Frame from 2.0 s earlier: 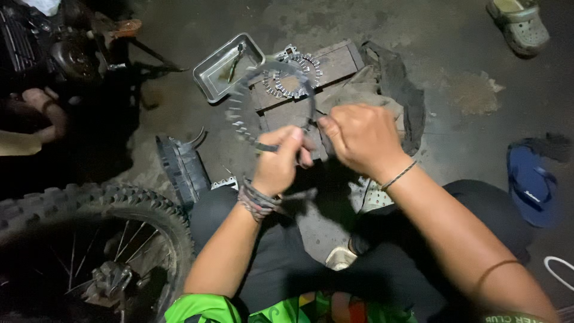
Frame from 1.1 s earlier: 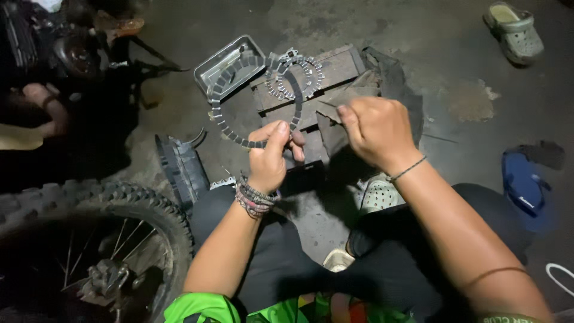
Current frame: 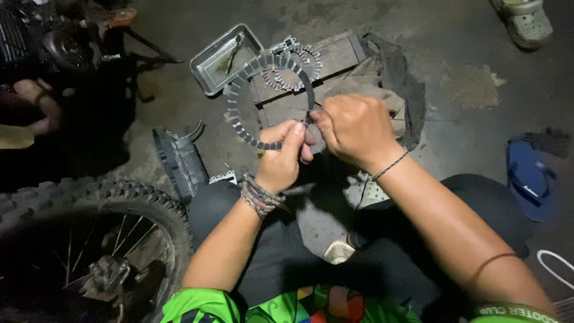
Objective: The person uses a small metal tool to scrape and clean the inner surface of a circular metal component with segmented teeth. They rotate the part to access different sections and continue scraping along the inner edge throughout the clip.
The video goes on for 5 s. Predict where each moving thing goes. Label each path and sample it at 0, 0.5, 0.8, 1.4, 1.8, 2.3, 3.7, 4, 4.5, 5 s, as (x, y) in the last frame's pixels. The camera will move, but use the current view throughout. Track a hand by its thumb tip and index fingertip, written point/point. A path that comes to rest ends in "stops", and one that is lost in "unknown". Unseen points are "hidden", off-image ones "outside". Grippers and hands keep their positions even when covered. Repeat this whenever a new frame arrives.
segmented clutch friction ring: (269, 102) (261, 100) (238, 92) (258, 96) (278, 101) (276, 97) (264, 96) (252, 92) (244, 89) (249, 92)
thin rusty hacksaw blade tool: (355, 125) (362, 122) (372, 120) (363, 123) (357, 125) (368, 123) (372, 121) (385, 115) (377, 118) (370, 121)
left hand: (300, 123)/(313, 144) (292, 118)/(307, 139) (273, 113)/(291, 134) (291, 118)/(305, 139) (305, 124)/(314, 145) (303, 119)/(315, 140) (294, 118)/(306, 139) (285, 114)/(297, 133) (277, 112)/(291, 131) (283, 114)/(296, 135)
right hand: (315, 112)/(334, 121) (323, 110)/(341, 120) (331, 109)/(351, 122) (324, 108)/(343, 123) (316, 112)/(335, 124) (323, 111)/(341, 123) (325, 117)/(322, 110) (339, 115)/(334, 109) (335, 113)/(329, 107) (332, 112)/(326, 108)

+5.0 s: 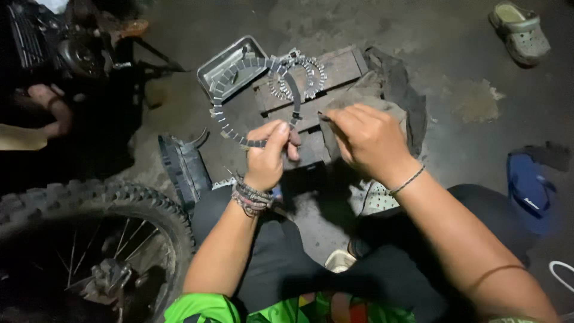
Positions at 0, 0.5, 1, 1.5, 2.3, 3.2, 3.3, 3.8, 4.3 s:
segmented clutch friction ring: (257, 101) (234, 97) (249, 100) (260, 105) (245, 99) (270, 108) (251, 100) (243, 98) (253, 104)
thin rusty hacksaw blade tool: (372, 131) (380, 127) (368, 129) (365, 132) (383, 126) (360, 132) (372, 127) (376, 126) (363, 133)
left hand: (288, 123)/(300, 143) (267, 119)/(279, 134) (280, 121)/(293, 139) (293, 124)/(306, 144) (277, 117)/(291, 137) (302, 128)/(311, 149) (284, 122)/(297, 140) (275, 120)/(286, 135) (289, 123)/(302, 141)
right hand: (336, 121)/(329, 118) (350, 115)/(347, 117) (333, 120)/(325, 112) (332, 122)/(324, 119) (348, 127)/(346, 116) (326, 122)/(318, 118) (337, 116)/(333, 115) (334, 121)/(326, 115) (326, 123)/(322, 120)

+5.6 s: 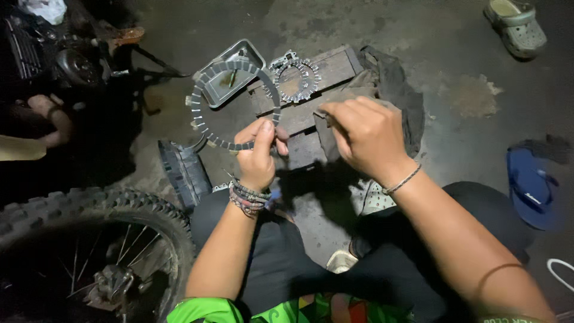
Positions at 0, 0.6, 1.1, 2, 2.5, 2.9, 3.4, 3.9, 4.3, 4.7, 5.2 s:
segmented clutch friction ring: (236, 105) (261, 111) (219, 103) (254, 108) (266, 104) (288, 108) (290, 106) (266, 103) (262, 106) stops
thin rusty hacksaw blade tool: (372, 127) (355, 132) (378, 116) (357, 129) (351, 123) (349, 145) (345, 143) (351, 148) stops
left hand: (271, 122)/(285, 138) (292, 130)/(305, 149) (254, 120)/(271, 137) (286, 127)/(300, 145) (288, 127)/(300, 142) (305, 133)/(311, 150) (312, 134)/(321, 137) (291, 124)/(307, 134) (295, 126)/(305, 136) stops
right hand: (330, 117)/(322, 110) (319, 123)/(312, 122) (338, 112)/(333, 111) (322, 122)/(316, 122) (340, 103)/(322, 102) (324, 114)/(332, 131) (326, 114)/(329, 129) (329, 122)/(331, 148) (320, 124)/(335, 149) (327, 126)/(338, 148) (328, 126)/(337, 150)

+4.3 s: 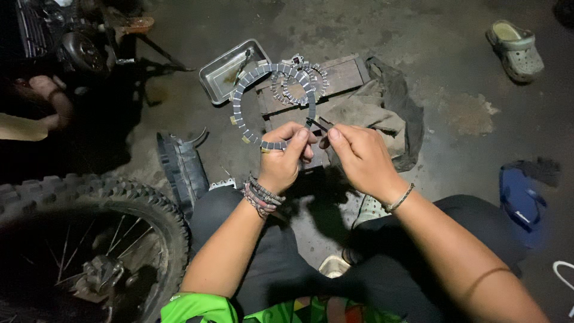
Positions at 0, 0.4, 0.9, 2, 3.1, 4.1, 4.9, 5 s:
segmented clutch friction ring: (274, 106) (273, 104) (272, 105) (271, 109) (266, 100) (273, 104) (247, 95) (247, 95)
left hand: (305, 128)/(313, 139) (302, 126)/(313, 137) (302, 129)/(313, 141) (300, 128)/(312, 143) (293, 124)/(308, 133) (300, 123)/(312, 143) (277, 115)/(297, 124) (276, 114)/(297, 122)

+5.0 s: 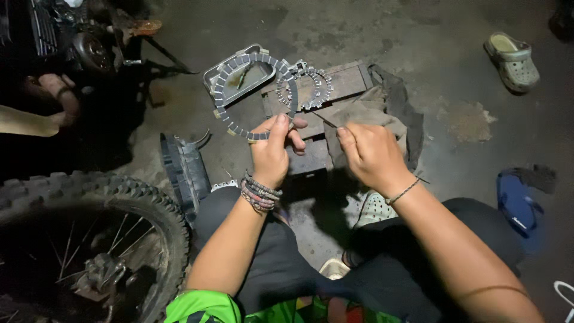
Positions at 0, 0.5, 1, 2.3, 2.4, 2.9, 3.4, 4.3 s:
segmented clutch friction ring: (256, 96) (278, 106) (294, 109) (268, 102) (268, 105) (288, 109) (246, 98) (277, 108)
thin rusty hacksaw blade tool: (372, 148) (362, 151) (354, 148) (364, 149) (364, 148) (358, 147) (380, 147) (360, 148)
left hand: (283, 116)/(304, 124) (307, 126)/(319, 144) (319, 133)/(327, 156) (299, 122)/(315, 132) (300, 122)/(317, 133) (314, 129)/(320, 157) (277, 117)/(296, 130) (306, 128)/(319, 144)
right hand: (344, 129)/(354, 150) (329, 131)/(341, 147) (327, 128)/(340, 146) (328, 133)/(344, 145) (328, 131)/(344, 142) (321, 131)/(340, 140) (337, 126)/(356, 145) (328, 129)/(342, 151)

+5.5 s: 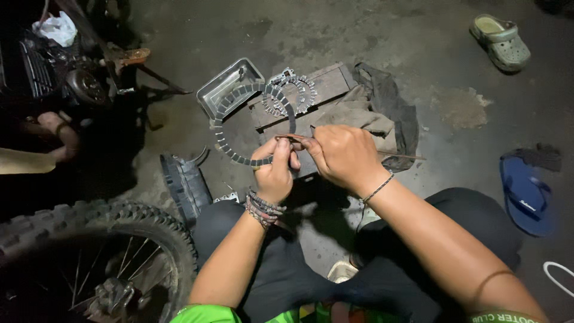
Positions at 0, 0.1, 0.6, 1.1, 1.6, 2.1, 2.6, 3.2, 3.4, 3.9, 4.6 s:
segmented clutch friction ring: (255, 124) (260, 124) (223, 117) (268, 119) (284, 128) (291, 132) (287, 130) (291, 131) (292, 131) (286, 129) (284, 129)
thin rusty hacksaw blade tool: (352, 148) (350, 148) (364, 149) (394, 121) (393, 125) (394, 126) (398, 125) (397, 121) (398, 120) (401, 124) (406, 125)
left hand: (285, 136)/(301, 158) (290, 138)/(301, 163) (255, 129)/(276, 138) (280, 147)/(284, 164) (293, 157)/(291, 178) (297, 162)/(297, 182) (293, 160)/(292, 178) (297, 161)/(298, 179) (299, 162)/(298, 181) (290, 158)/(291, 180) (287, 159)/(289, 182)
right hand: (306, 141)/(325, 148) (305, 141)/(324, 148) (322, 132)/(341, 146) (326, 153)/(345, 145) (330, 161)/(345, 138) (334, 164)/(353, 141) (337, 162)/(360, 143) (331, 164)/(355, 144) (335, 161)/(358, 142) (337, 161)/(368, 141) (343, 160)/(373, 140)

